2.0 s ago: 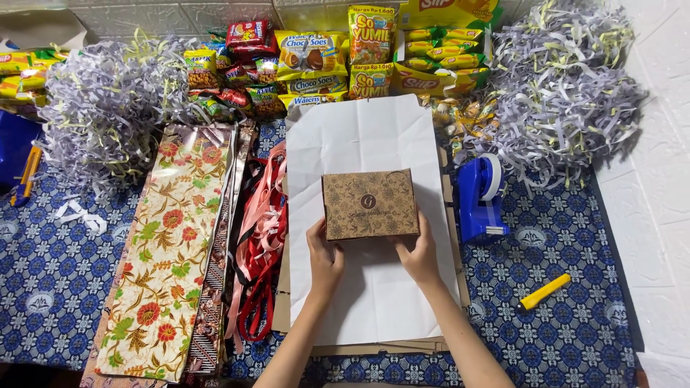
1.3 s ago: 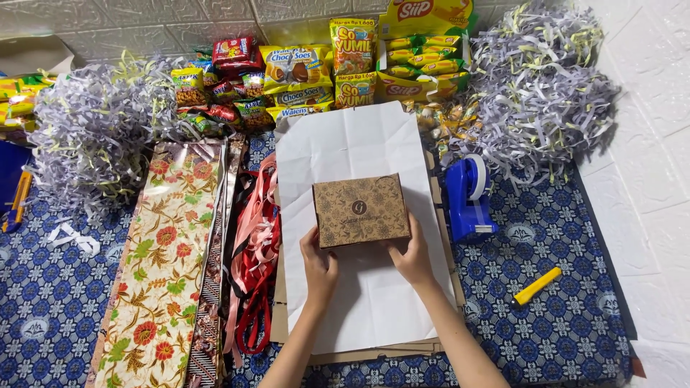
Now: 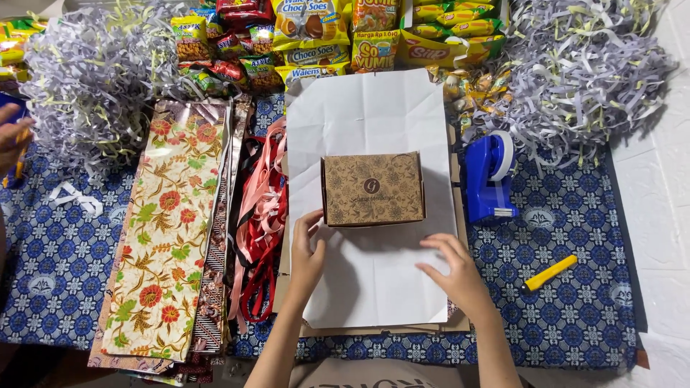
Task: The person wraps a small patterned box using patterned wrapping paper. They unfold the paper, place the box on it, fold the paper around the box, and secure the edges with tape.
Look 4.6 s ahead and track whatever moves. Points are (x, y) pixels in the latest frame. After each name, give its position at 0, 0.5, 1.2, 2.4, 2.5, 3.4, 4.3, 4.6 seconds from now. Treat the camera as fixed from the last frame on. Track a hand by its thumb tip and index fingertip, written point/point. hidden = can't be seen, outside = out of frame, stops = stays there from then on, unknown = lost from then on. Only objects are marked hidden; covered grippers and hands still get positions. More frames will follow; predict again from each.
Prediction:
brown batik wrapping paper with white back: (372, 232) (371, 232) (371, 237) (381, 221) (384, 218) (388, 217) (388, 185) (387, 254)
left hand: (319, 244)/(321, 214) (307, 246)/(313, 232) (303, 317)/(311, 274) (312, 211)/(301, 203) (313, 208)/(304, 197) (378, 208)/(375, 202) (321, 189)/(327, 183) (302, 213)/(310, 207)
right hand: (416, 266)/(421, 243) (421, 329)/(405, 271) (436, 274)/(433, 268) (464, 218)/(473, 212) (458, 210)/(467, 203) (453, 208)/(458, 205) (512, 310)/(496, 299) (467, 280)/(465, 264)

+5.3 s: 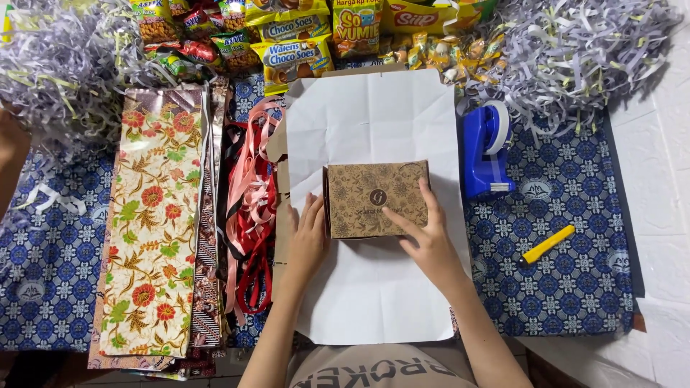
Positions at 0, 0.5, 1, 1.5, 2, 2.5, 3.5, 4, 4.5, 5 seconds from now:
small brown patterned box: (377, 200) (376, 196) (377, 193) (377, 193) (377, 193) (377, 193) (378, 196) (377, 197) (375, 196) (368, 221)
brown batik wrapping paper with white back: (375, 244) (375, 244) (375, 244) (375, 244) (375, 244) (375, 244) (395, 243) (397, 244) (389, 250) (395, 250)
left hand: (322, 229)/(330, 201) (324, 226)/(329, 201) (324, 224)/(330, 202) (323, 225)/(329, 203) (309, 223)/(315, 212) (381, 244)/(387, 238) (391, 245)/(412, 230) (389, 242)/(411, 227) (387, 240)/(411, 225) (385, 237)/(399, 225)
right hand: (401, 239)/(382, 211) (399, 235)/(383, 207) (398, 232)/(382, 204) (448, 243)/(442, 232) (459, 288)/(449, 284) (416, 122)/(414, 118) (380, 89)/(375, 70) (378, 86)/(378, 68) (389, 127)/(387, 120) (399, 172)/(390, 170)

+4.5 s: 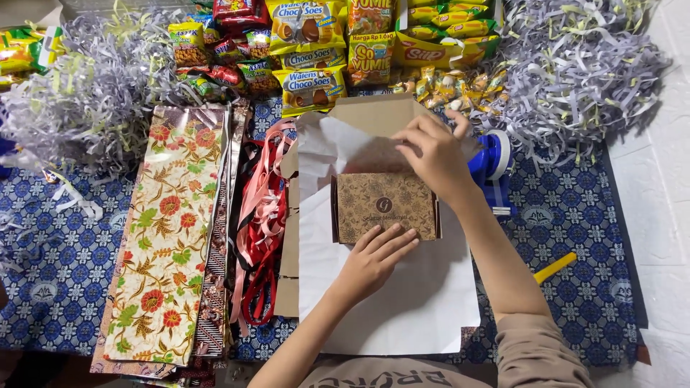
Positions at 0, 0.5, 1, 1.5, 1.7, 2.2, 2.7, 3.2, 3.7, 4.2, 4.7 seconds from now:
small brown patterned box: (385, 207) (382, 219) (382, 219) (382, 219) (382, 219) (382, 219) (373, 233) (375, 228) (377, 230) (371, 230) (368, 226)
brown batik wrapping paper with white back: (397, 257) (402, 257) (385, 254) (383, 254) (383, 253) (380, 255) (379, 254) (380, 251) stops
left hand: (393, 255)/(416, 241) (391, 252)/(405, 240) (316, 161)/(302, 155) (294, 177)/(298, 171) (289, 187)/(297, 178) (271, 195)/(289, 179) (371, 251)/(371, 212) (358, 243)/(368, 208) (358, 242)/(367, 213) (345, 247)/(331, 232) (349, 247)/(334, 223)
right hand: (398, 148)/(397, 141) (407, 190)/(398, 188) (413, 166)/(403, 162) (408, 184)/(400, 185) (402, 206)/(395, 206) (396, 231)/(389, 225) (396, 250)/(381, 206) (392, 246)/(382, 202) (394, 246)/(381, 207) (390, 244)/(380, 206) (388, 242)/(376, 203)

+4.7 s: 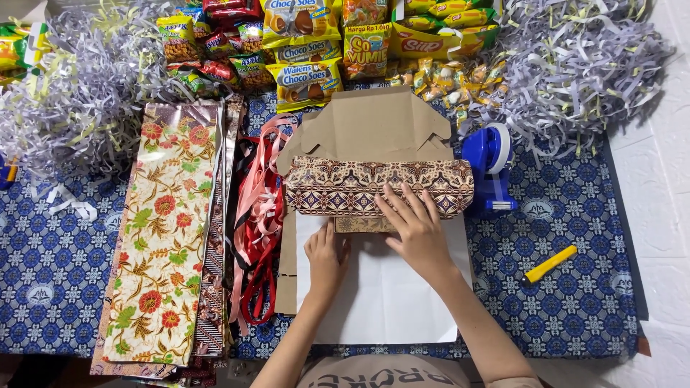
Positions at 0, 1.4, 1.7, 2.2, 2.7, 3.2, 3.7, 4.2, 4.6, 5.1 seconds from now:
brown batik wrapping paper with white back: (378, 246) (378, 248) (378, 248) (388, 221) (386, 208) (386, 202) (384, 204) (387, 218) (386, 233) (368, 236)
left hand: (348, 243)/(332, 220) (375, 347)/(385, 306) (379, 340)/(383, 330) (371, 228)/(372, 223) (371, 177)/(368, 178) (368, 169)/(367, 171) (365, 171)/(362, 172) (364, 191)/(353, 186) (363, 210)/(371, 203) (334, 239)/(335, 226)
right hand: (387, 239)/(374, 199) (388, 238)/(378, 202) (383, 233)/(378, 202) (415, 183)/(396, 174) (466, 137)/(427, 175) (473, 179)/(477, 163) (504, 177)/(508, 170) (407, 262)/(407, 263) (399, 274)/(418, 286) (402, 266)/(412, 267)

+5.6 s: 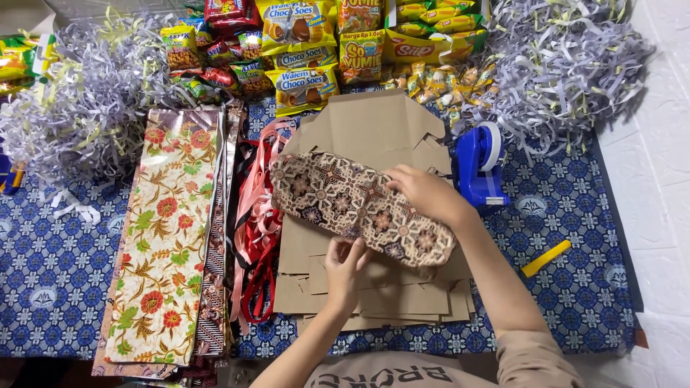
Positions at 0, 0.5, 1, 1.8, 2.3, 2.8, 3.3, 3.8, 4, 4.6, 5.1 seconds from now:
brown batik wrapping paper with white back: (363, 209) (366, 187) stops
left hand: (362, 239)/(357, 243) (373, 213)/(370, 219) (339, 227)/(340, 219) (284, 198)/(274, 193) (282, 204)/(272, 193) (279, 164)/(266, 151) (278, 175)/(267, 163) (284, 208)/(272, 188) (284, 207)/(274, 187) (275, 218)/(264, 217) (361, 245)/(374, 226)
right hand: (391, 181)/(382, 174) (383, 192)/(359, 170) (363, 221)/(352, 201) (368, 215)/(352, 202) (368, 214)/(353, 203) (368, 214)/(353, 202) (366, 217)/(354, 203) (373, 214)/(356, 204) (376, 211)/(359, 204) (371, 215)/(357, 205) (370, 214)/(355, 203)

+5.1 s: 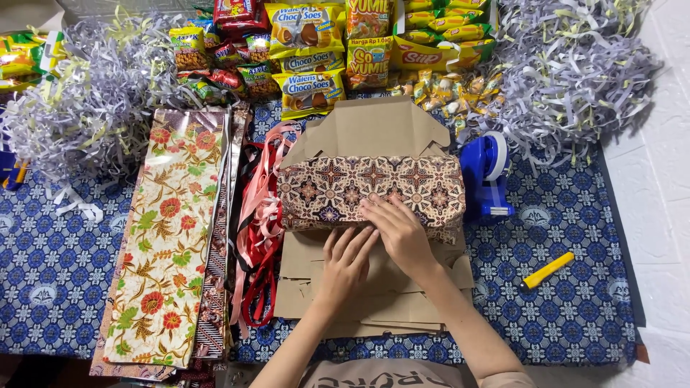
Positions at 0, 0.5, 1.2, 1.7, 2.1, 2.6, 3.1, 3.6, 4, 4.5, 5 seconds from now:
left hand: (363, 252)/(377, 233) (370, 253)/(380, 233) (350, 247)/(345, 228) (290, 219)/(273, 212) (283, 212)/(276, 210) (287, 213)/(271, 210) (285, 217)/(272, 213) (364, 237)/(371, 219) (360, 239)/(367, 220) stops

